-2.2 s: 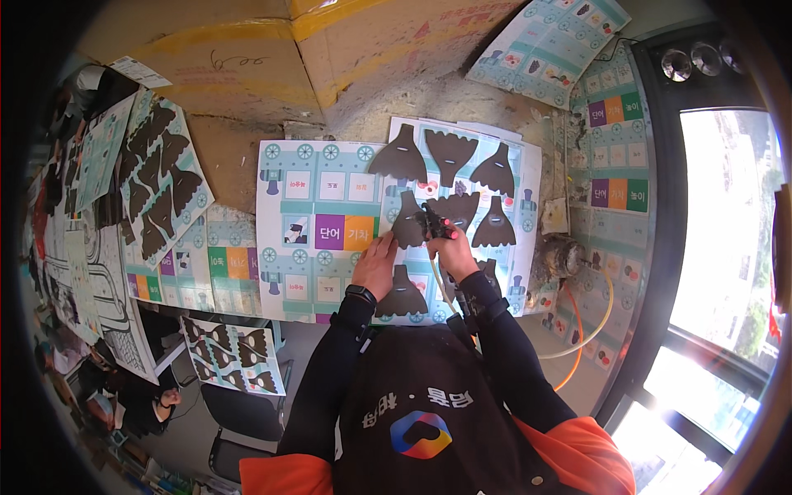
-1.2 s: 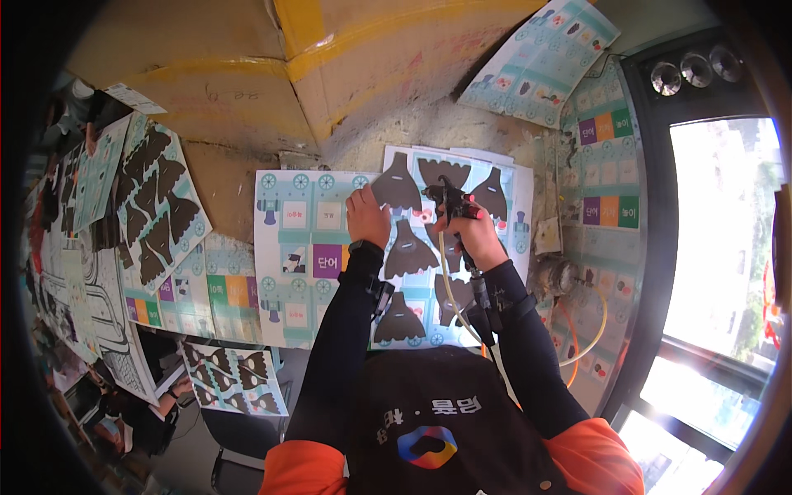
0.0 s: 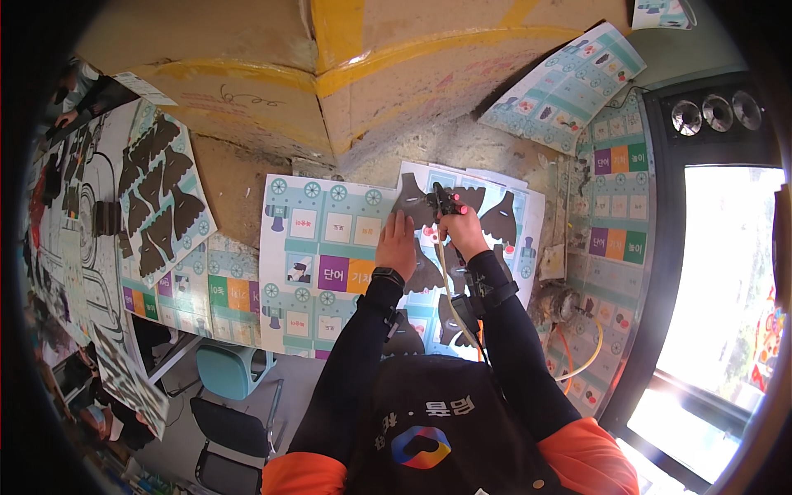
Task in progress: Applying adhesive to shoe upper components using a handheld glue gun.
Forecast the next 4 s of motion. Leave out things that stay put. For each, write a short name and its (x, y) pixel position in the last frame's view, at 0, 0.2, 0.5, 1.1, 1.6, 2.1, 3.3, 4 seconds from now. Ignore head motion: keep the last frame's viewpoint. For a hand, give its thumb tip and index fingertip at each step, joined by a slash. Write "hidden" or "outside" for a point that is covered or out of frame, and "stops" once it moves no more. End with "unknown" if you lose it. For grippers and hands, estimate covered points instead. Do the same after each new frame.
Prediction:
black glue spray gun with hoses: (444, 203) (441, 202) (496, 215) (490, 224) (499, 223) (553, 249) (549, 265) (521, 330)
left hand: (408, 240)/(408, 217) (410, 240)/(411, 216) (434, 251)/(443, 228) (444, 251)/(453, 228) (442, 251)/(452, 227) (482, 264)/(494, 245) (494, 246)/(491, 235) (433, 236)/(413, 225)
right hand: (441, 222)/(440, 219) (439, 221)/(436, 219) (483, 231)/(481, 224) (483, 242)/(481, 237) (491, 242)/(488, 238) (540, 262)/(537, 254) (532, 281)/(531, 271) (512, 341)/(523, 326)

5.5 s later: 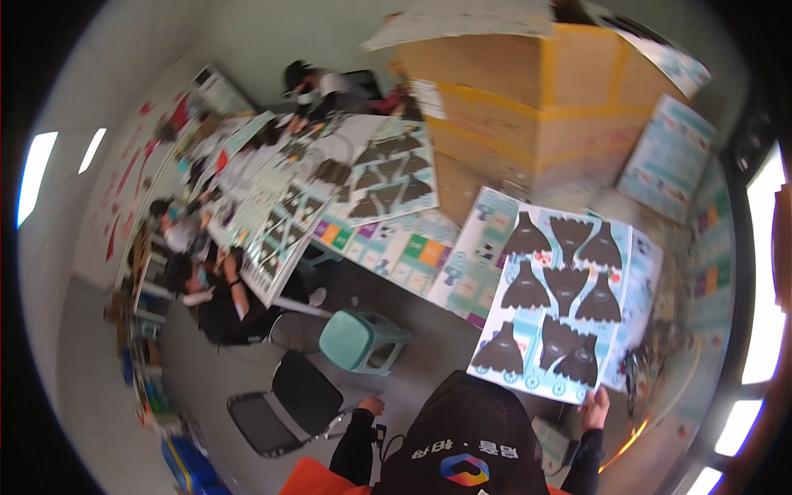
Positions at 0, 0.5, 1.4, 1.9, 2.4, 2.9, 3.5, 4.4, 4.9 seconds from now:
printed sheet of dark shoe pieces: (557, 301) (405, 239) (326, 145) (323, 146) (334, 144) (334, 144) (334, 144) hidden hidden
printed sheet of dark shoe pieces: (394, 177) (394, 177) (394, 177) (394, 177) (394, 177) (386, 179) (401, 223) (578, 284) (575, 285)
left hand: (383, 406)/(383, 410) (379, 419)/(383, 421) (314, 393)/(317, 392) (309, 388)/(311, 388) (317, 386)/(320, 385) (318, 374)/(320, 374) (334, 383)/(336, 383) (426, 364)/(425, 365) (545, 349)/(557, 338)
right hand: (586, 392)/(586, 382) (486, 297)/(485, 287) (348, 177)/(351, 172) (341, 177)/(344, 172) (397, 199)/(409, 188) (434, 214)/(437, 214) (468, 275)/(469, 271) (588, 364)/(589, 360) (616, 376)/(628, 363)

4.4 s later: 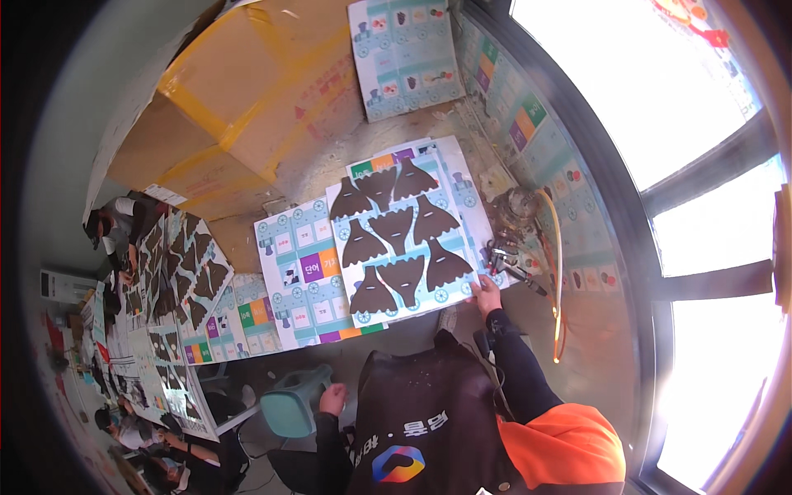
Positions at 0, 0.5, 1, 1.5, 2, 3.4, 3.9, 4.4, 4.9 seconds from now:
black glue spray gun with hoses: (505, 260) (498, 255) (460, 260) (452, 256) (463, 257) (416, 287) (413, 285) (386, 293) (383, 293)
left hand: (342, 388)/(343, 388) (412, 308)/(416, 291) (429, 303)/(435, 281) (429, 304)/(437, 281) (429, 303)/(436, 281) (401, 297)/(399, 275) (392, 296)/(391, 275) (376, 324)/(376, 306) (374, 320)/(376, 307)
right hand: (470, 283)/(470, 278) (507, 273)/(509, 254) (469, 283)/(469, 277) (464, 277)/(463, 276) (472, 276)/(470, 275) (431, 307)/(429, 304) (429, 308)/(428, 303) (398, 316)/(403, 308) (400, 313)/(403, 306)

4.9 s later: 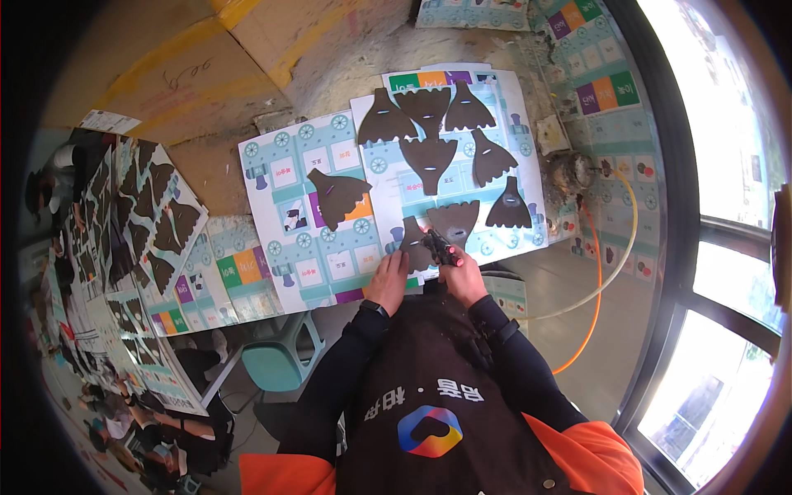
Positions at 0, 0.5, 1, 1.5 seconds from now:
black glue spray gun with hoses: (439, 249) (443, 256) (443, 237) (451, 214)
dark scalloped shoe piece: (338, 196) (338, 196) (340, 195) (397, 187)
left hand: (402, 271)/(405, 256) (401, 272)/(405, 255) (347, 221)/(321, 209) (391, 207)/(378, 209)
right hand: (443, 267)/(442, 258) (449, 273)/(444, 266) (446, 261)/(437, 245) (454, 239)/(444, 223)

